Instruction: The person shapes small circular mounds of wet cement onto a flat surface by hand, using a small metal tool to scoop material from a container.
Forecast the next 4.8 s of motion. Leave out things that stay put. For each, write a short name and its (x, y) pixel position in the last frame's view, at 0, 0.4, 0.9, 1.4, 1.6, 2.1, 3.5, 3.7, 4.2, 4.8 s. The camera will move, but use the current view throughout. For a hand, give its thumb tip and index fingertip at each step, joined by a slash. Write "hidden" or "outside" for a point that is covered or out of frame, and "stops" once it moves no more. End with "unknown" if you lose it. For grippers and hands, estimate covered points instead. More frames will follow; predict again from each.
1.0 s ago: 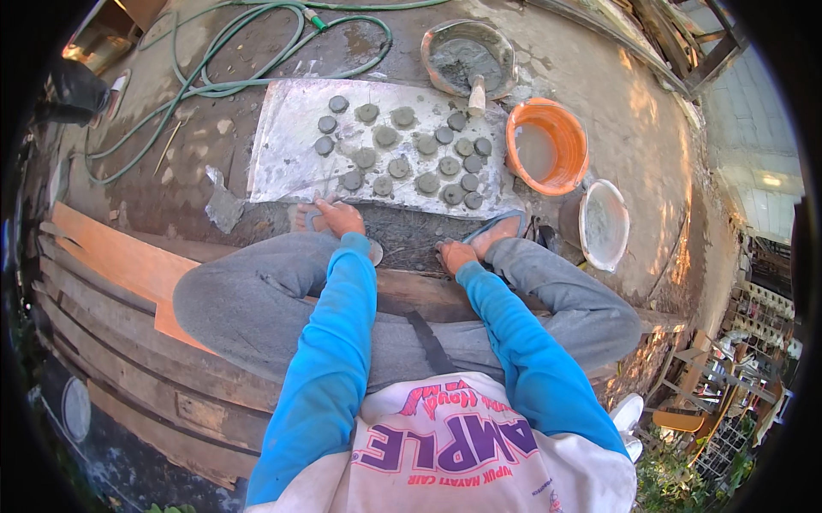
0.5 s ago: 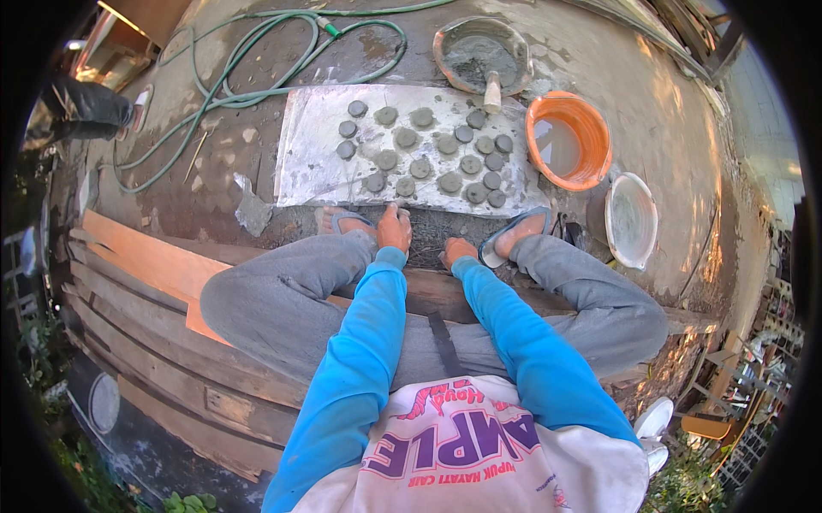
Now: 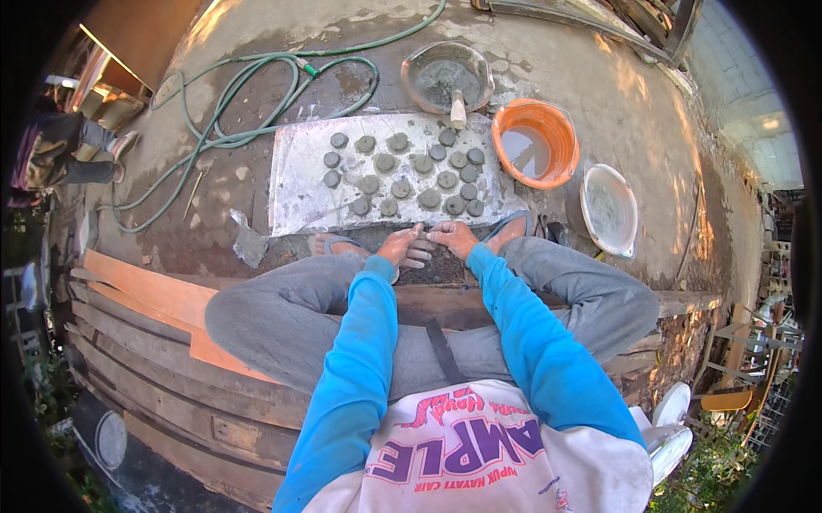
left hand: (420, 230)/(425, 234) (421, 236)/(420, 235) (431, 237)/(431, 231) (428, 226)/(427, 217) (422, 213)/(419, 205) (442, 195)/(441, 187) (464, 234)/(461, 197) stops
right hand: (430, 236)/(430, 237) (432, 228)/(439, 223) (442, 238)/(446, 234) (439, 230)/(443, 225) (436, 226)/(441, 222) (468, 204)/(470, 203) (484, 209)/(484, 203) stops

